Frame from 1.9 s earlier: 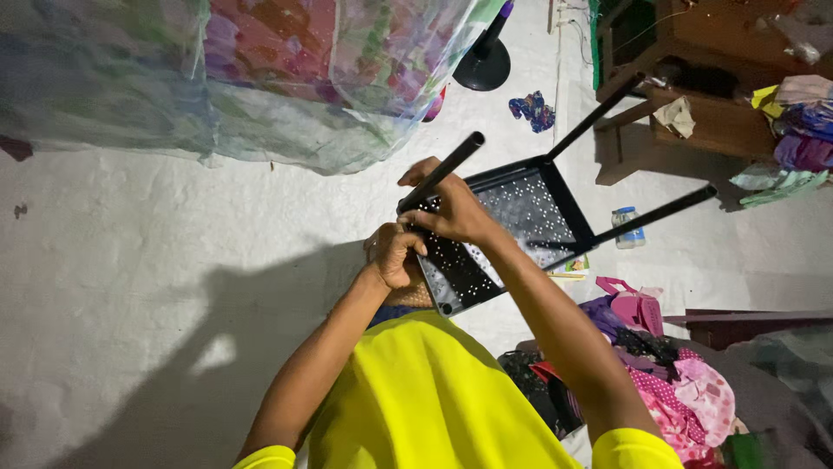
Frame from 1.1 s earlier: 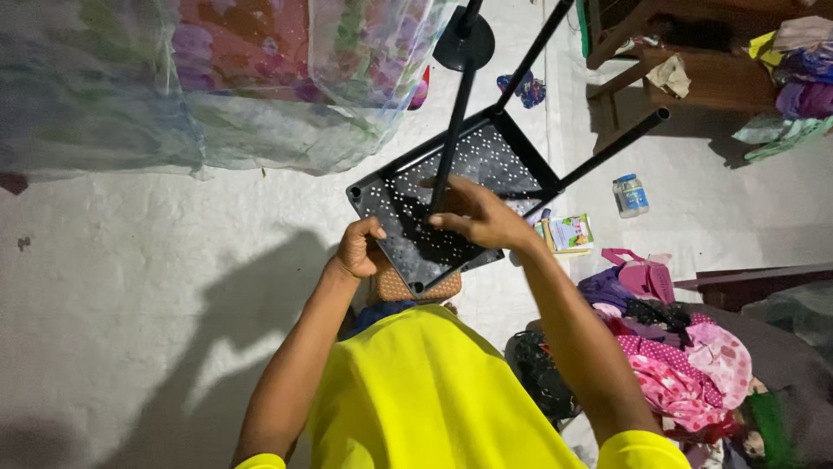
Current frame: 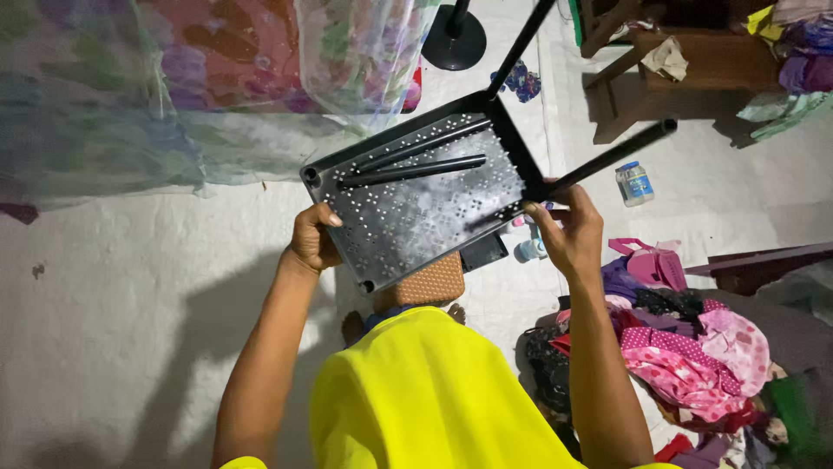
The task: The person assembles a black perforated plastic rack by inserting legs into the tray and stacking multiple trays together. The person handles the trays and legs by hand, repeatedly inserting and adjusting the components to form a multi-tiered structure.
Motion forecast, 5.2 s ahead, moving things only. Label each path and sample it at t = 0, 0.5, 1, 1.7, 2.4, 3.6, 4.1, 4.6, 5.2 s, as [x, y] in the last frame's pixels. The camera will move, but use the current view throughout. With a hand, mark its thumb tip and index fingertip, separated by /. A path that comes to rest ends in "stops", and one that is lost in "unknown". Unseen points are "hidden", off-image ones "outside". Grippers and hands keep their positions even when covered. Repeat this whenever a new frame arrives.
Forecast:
black perforated plastic tray: [424, 190] [400, 154] [383, 144] [409, 125] [421, 136] [403, 147] [408, 155] [419, 168] [416, 172]
black plastic tube leg: [413, 171] [400, 147] [382, 167] [445, 120] [468, 132] [443, 129] [452, 139] [464, 152] [448, 151]
black plastic tube leg: [609, 158] [610, 174] [549, 162] [526, 170] [533, 228] [520, 234] [488, 162] [425, 154] [436, 151]
black plastic tube leg: [521, 44] [560, 37] [527, 33] [563, 44] [587, 122] [560, 106] [568, 120] [577, 148] [578, 152]
black plastic tube leg: [423, 146] [423, 126] [405, 157] [467, 118] [478, 126] [457, 125] [461, 131] [475, 149] [465, 152]
left hand: [334, 218]/[364, 202] [343, 202]/[347, 165] [434, 201]/[435, 199] [432, 199]/[436, 181] [429, 209]/[436, 199] [423, 215]/[432, 208] [427, 219]/[435, 215] [428, 231]/[425, 220] [421, 233]/[430, 211]
right hand: [538, 204]/[549, 186] [521, 198]/[526, 194] [492, 198]/[510, 193] [496, 223]/[499, 199] [495, 256]/[484, 238] [480, 260]/[477, 226] [480, 241]/[483, 204] [548, 183]/[565, 180] [527, 181]/[539, 184]

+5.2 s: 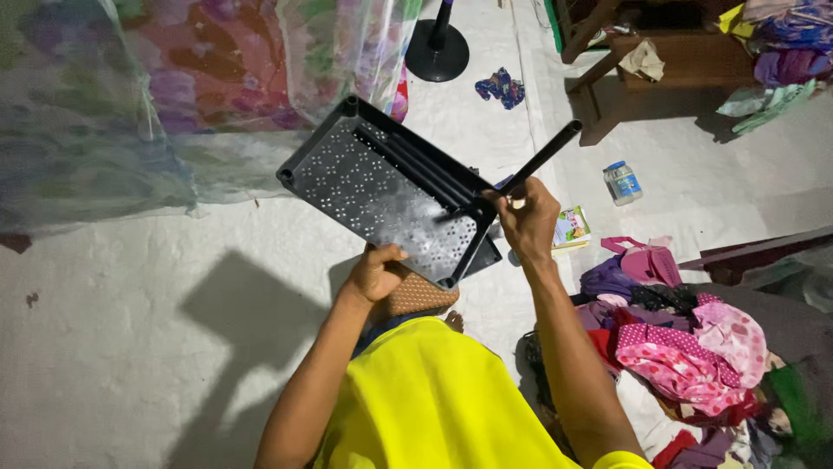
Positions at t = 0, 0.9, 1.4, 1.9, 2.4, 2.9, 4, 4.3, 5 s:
black perforated plastic tray: [388, 193] [354, 192] [350, 196] [402, 131] [398, 157] [445, 177] [402, 152] [407, 158] [414, 174]
black plastic tube leg: [416, 169] [397, 177] [398, 196] [431, 176] [430, 192] [464, 217] [421, 192] [429, 199] [417, 228]
black plastic tube leg: [405, 171] [382, 174] [381, 191] [422, 146] [418, 176] [459, 207] [414, 165] [423, 175] [425, 182]
black plastic tube leg: [539, 159] [498, 204] [472, 238] [479, 260] [469, 238] [427, 276] [428, 245] [423, 254] [414, 203]
black plastic tube leg: [433, 169] [413, 183] [410, 196] [446, 174] [444, 192] [474, 221] [433, 202] [443, 203] [425, 238]
left hand: [398, 251]/[406, 229] [335, 241]/[352, 219] [304, 224]/[327, 200] [337, 253]/[352, 231] [405, 244]/[402, 246] [403, 250]/[401, 252] [376, 232]/[377, 226] [374, 233]/[375, 233] [376, 243]/[378, 232]
right hand: [495, 192]/[507, 193] [452, 232]/[462, 218] [444, 273]/[424, 246] [423, 263]/[427, 251] [423, 256]/[431, 244] [409, 294]/[413, 286] [390, 262]/[402, 243] [399, 270]/[384, 238] [461, 212]/[433, 190]

